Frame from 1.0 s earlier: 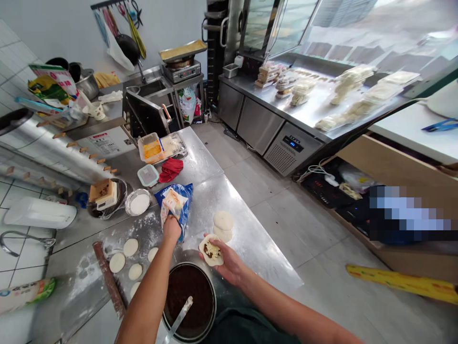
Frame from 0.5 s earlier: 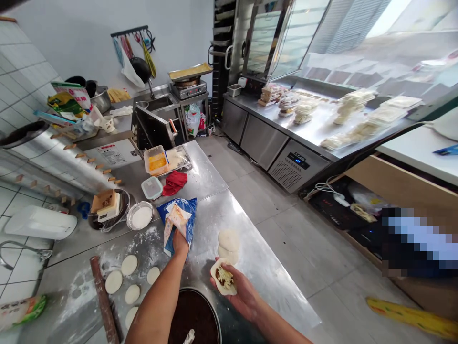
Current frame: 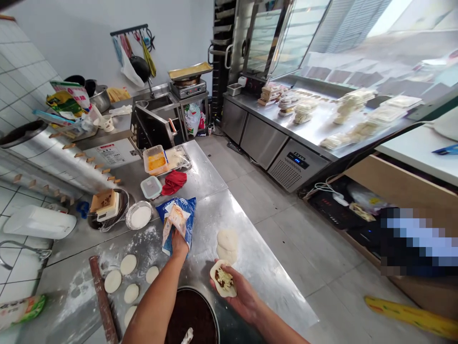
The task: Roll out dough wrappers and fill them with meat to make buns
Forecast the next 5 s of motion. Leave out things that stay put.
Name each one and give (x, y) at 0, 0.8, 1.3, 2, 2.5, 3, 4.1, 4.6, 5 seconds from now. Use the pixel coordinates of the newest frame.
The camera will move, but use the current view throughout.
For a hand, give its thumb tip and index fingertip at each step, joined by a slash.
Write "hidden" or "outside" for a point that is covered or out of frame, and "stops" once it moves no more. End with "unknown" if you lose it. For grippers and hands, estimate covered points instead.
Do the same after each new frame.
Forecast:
dough wrapper with meat and cheese (bun): (223, 279) (225, 279) (225, 279) (221, 277) outside outside outside outside outside
left hand: (186, 232)/(186, 223) (177, 239)/(181, 231) (186, 253)/(186, 247) (192, 261)/(196, 261) (238, 343)/(247, 328) outside outside outside outside
right hand: (223, 264)/(218, 261) (223, 265)/(219, 261) (223, 265)/(218, 261) (223, 262)/(216, 259) (245, 314)/(230, 307) outside outside outside outside

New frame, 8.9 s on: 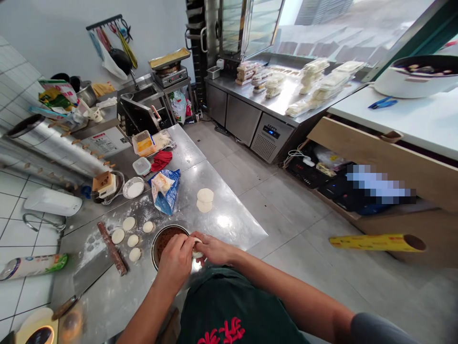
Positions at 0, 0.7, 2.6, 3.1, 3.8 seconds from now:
left hand: (192, 245)/(198, 240) (190, 245)/(196, 238) (184, 252)/(192, 244) (184, 252)/(191, 247) (181, 258)/(186, 250)

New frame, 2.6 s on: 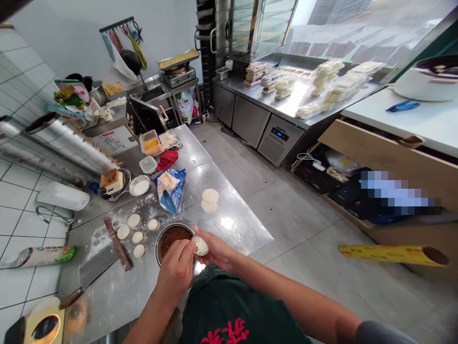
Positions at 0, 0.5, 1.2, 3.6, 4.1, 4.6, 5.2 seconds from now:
dough wrapper with meat and cheese (bun): (200, 247) (200, 247) (199, 249) (151, 238) stops
round dough wrapper: (210, 196) (210, 196) (210, 196) (205, 193) (207, 197) (210, 203) (180, 237)

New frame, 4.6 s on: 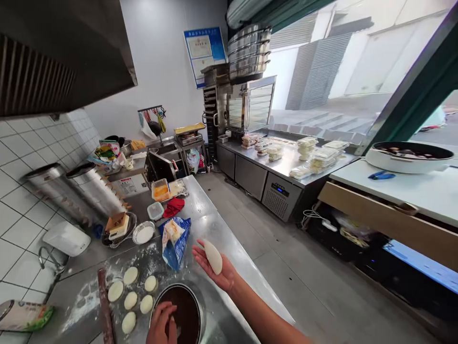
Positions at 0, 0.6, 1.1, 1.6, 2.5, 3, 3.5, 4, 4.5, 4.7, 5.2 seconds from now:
round dough wrapper: (213, 256) (184, 291) (190, 290) (212, 269) (199, 321) (200, 331) stops
metal filling spatula: hidden hidden hidden (168, 328) hidden hidden hidden (173, 323) (175, 327) (176, 329) (178, 333)
right hand: (209, 245)/(199, 242) (188, 290)/(180, 272) (192, 291)/(188, 284) (210, 251)/(199, 253) (197, 304)/(189, 311) (197, 310)/(190, 319) (198, 312)/(191, 322) stops

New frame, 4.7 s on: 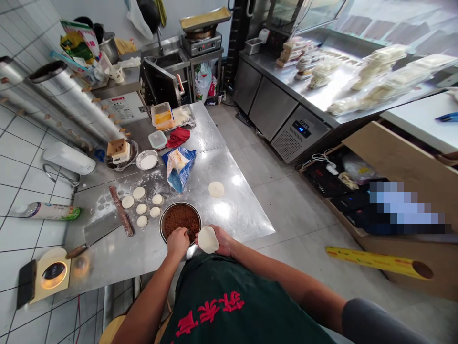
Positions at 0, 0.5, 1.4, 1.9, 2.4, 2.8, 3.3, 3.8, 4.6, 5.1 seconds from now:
round dough wrapper: (208, 240) (208, 239) (202, 219) (195, 208) (211, 226) (210, 230) (209, 230) (212, 225) (197, 211) (208, 223)
metal filling spatula: (185, 231) (187, 233) (180, 224) (186, 219) (176, 218) (181, 224) (187, 232) (182, 231) (185, 216) (186, 227)
left hand: (186, 233)/(189, 231) (187, 233)/(190, 232) (179, 222)/(182, 221) (181, 229)/(188, 217) (170, 222)/(173, 219) (181, 227)/(185, 221) (186, 232)/(192, 229) (184, 230)/(185, 227) (174, 229)/(182, 216) (180, 234)/(185, 230)
right hand: (206, 227)/(201, 233) (206, 226)/(200, 232) (206, 208)/(198, 208) (202, 196)/(193, 196) (213, 214)/(206, 216) (212, 218)/(205, 222) (211, 219)/(205, 223) (214, 214)/(207, 216) (201, 200)/(193, 198) (213, 214)/(206, 215)

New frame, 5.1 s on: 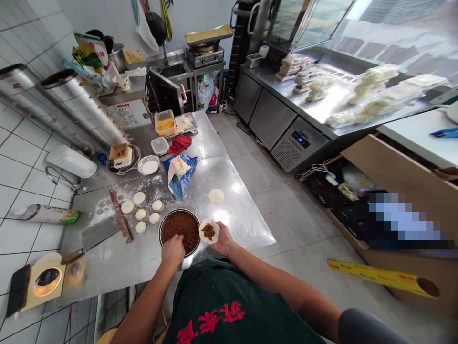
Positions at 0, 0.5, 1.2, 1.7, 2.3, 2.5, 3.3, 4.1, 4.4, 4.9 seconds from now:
round dough wrapper: (209, 231) (210, 233) (200, 223) (193, 216) (195, 216) (196, 217) (214, 218) (214, 224) (198, 220) (204, 218)
metal filling spatula: (187, 234) (187, 243) (175, 229) (183, 220) (189, 216) (189, 220) (183, 234) (186, 237) (194, 221) (177, 224)
left hand: (180, 242)/(185, 237) (184, 244)/(191, 241) (175, 230)/(177, 225) (178, 235)/(184, 221) (182, 232)/(190, 218) (177, 233)/(186, 221) (180, 238)/(184, 237) (183, 239)/(186, 238) (183, 234)/(191, 223) (170, 234)/(175, 225)
right hand: (214, 222)/(207, 223) (214, 223)/(208, 225) (203, 213)/(198, 215) (199, 206)/(191, 204) (201, 204)/(192, 204) (202, 205)/(193, 204) (216, 208)/(211, 207) (216, 215)/(212, 214) (202, 210)/(194, 210) (207, 207)/(201, 207)

